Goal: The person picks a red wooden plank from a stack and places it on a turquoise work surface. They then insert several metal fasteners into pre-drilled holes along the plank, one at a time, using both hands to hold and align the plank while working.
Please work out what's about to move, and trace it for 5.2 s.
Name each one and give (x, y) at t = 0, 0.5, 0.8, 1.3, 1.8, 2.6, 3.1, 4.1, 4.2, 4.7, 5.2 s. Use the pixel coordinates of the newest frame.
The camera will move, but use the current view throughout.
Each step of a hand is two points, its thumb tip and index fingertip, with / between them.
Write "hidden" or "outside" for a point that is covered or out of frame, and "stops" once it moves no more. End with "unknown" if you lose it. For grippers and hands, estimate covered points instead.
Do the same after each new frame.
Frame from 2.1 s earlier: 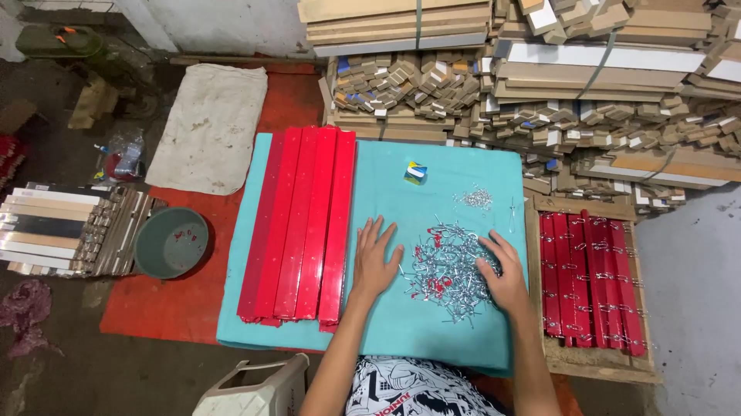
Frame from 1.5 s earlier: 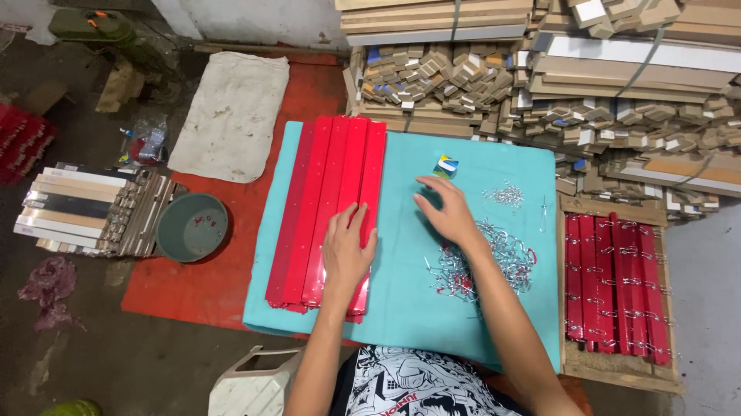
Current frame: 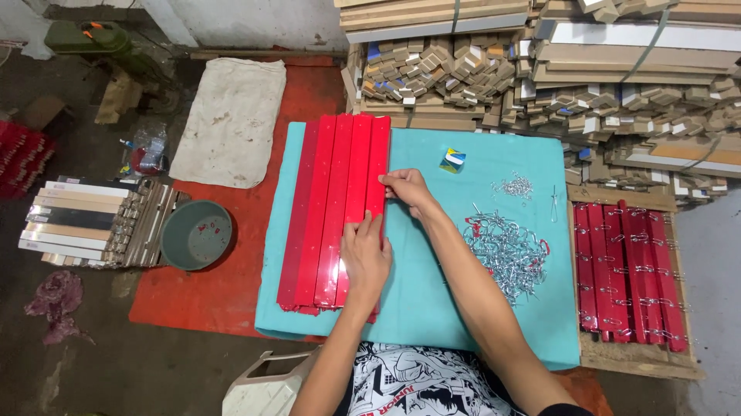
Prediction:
red wooden plank: (376, 206) (408, 177) (427, 171) (434, 184) (444, 190) (447, 181) (452, 180) (467, 187) (459, 189) (464, 204) (456, 212)
left hand: (384, 240)/(380, 218) (388, 243)/(392, 205) (375, 219)/(385, 194) (351, 200)/(350, 182) (384, 154)/(375, 102) (410, 155)/(369, 137) (369, 145)/(353, 137) (378, 162)/(355, 133) (414, 173)/(413, 146) (469, 215)/(488, 204) (467, 227)/(478, 212)
right hand: (381, 178)/(383, 179) (419, 147)/(425, 148) (459, 148)/(470, 150) (520, 176)/(534, 162) (510, 235)/(506, 218) (525, 237)/(497, 225) (541, 221)/(544, 206) (587, 202)/(571, 193) (581, 203)/(566, 193) (578, 218)/(565, 207) (564, 224)/(551, 214)

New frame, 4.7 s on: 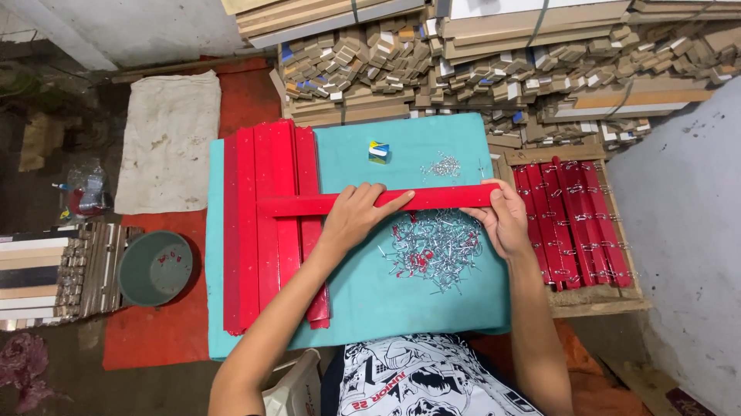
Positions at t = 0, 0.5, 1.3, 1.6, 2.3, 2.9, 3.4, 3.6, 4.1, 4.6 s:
red wooden plank: (380, 201) (376, 210) (367, 213) stops
left hand: (392, 208)/(407, 194) (395, 219)/(402, 203) (387, 222)/(393, 205) (384, 219)/(390, 205) (376, 213)/(390, 205) (376, 214)/(389, 204) (377, 214)/(388, 203) (380, 215)/(387, 204) (384, 219)/(389, 203) (387, 219)/(390, 204)
right hand: (496, 190)/(484, 182) (486, 198)/(474, 191) (456, 151)/(452, 148) (441, 153)/(436, 154) (440, 154)/(436, 149) (437, 153)/(432, 150) (432, 155)/(428, 151) (429, 169)/(420, 153) (436, 191)/(429, 185) (430, 191)/(427, 195)

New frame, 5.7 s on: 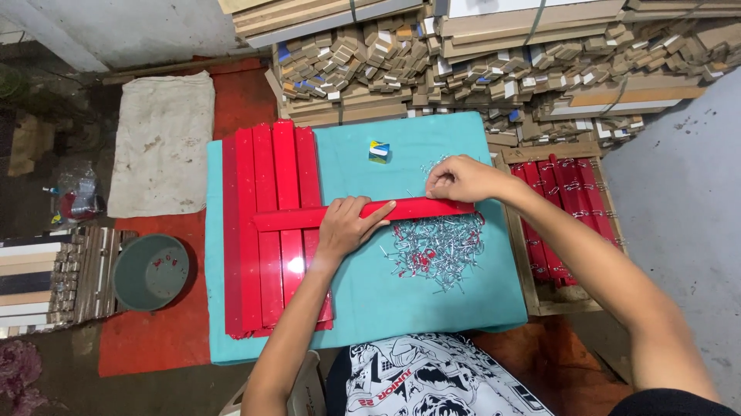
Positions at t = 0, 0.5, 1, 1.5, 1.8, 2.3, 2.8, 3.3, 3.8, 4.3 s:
right hand: (434, 199)/(433, 199) (444, 192)/(431, 194) (446, 190)/(440, 192) (431, 198)/(436, 203) (428, 188)/(438, 191) (425, 190)/(428, 196) (438, 184)/(429, 186) (444, 184)/(436, 190) (433, 195)/(436, 196) (424, 189)/(438, 191)

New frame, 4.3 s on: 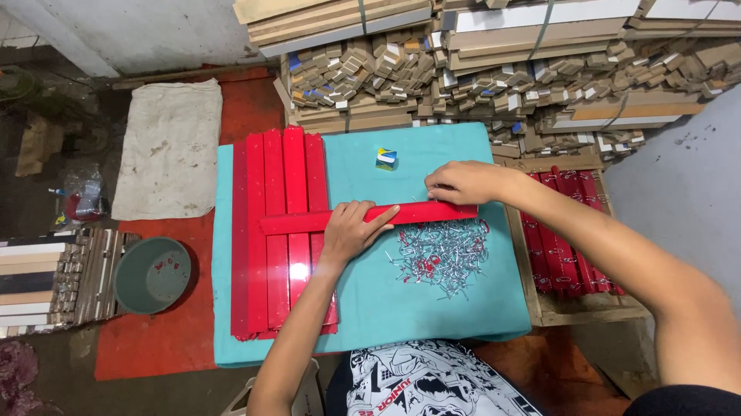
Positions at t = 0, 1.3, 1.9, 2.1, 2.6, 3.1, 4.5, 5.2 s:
right hand: (431, 194)/(444, 197) (435, 195)/(448, 196) (433, 187)/(443, 193) (438, 193)/(439, 196) (432, 198)/(444, 202) (447, 189)/(441, 191) (441, 195)/(430, 198) (432, 189)/(435, 190)

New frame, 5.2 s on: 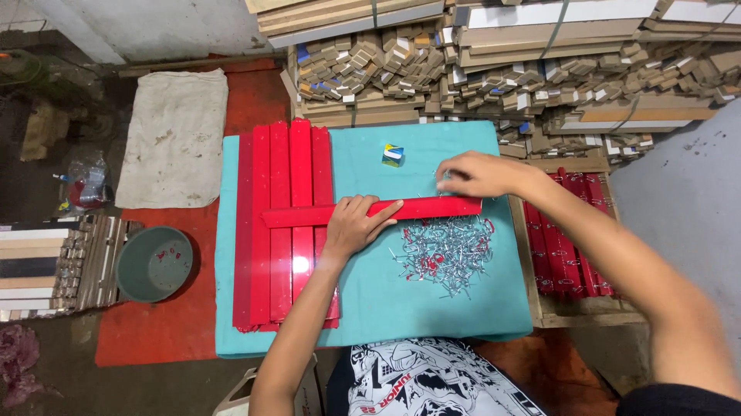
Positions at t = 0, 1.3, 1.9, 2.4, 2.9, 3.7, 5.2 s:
right hand: (439, 186)/(442, 187) (464, 181)/(457, 182) (461, 183)/(453, 185) (455, 184)/(446, 185) (463, 183)/(456, 182) (401, 189)/(394, 188) (421, 168)/(419, 171)

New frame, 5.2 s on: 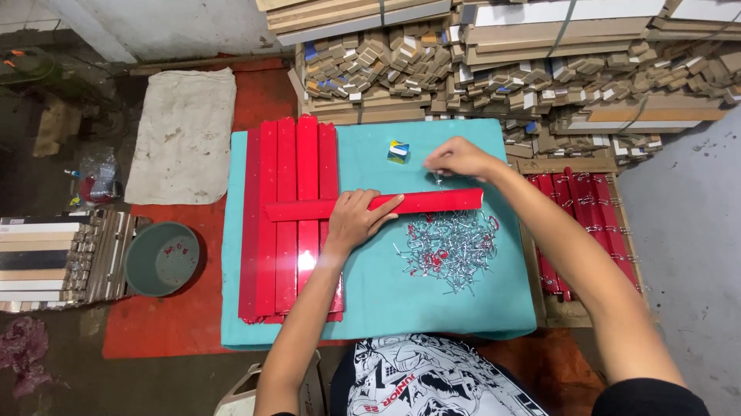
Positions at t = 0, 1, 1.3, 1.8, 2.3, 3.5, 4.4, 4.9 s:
right hand: (427, 165)/(424, 168) (402, 175)/(402, 175) (452, 164)/(452, 165) (440, 198)/(431, 199) (411, 173)/(405, 175) (399, 190)/(397, 190) (472, 190)/(471, 189) (423, 195)/(424, 196)

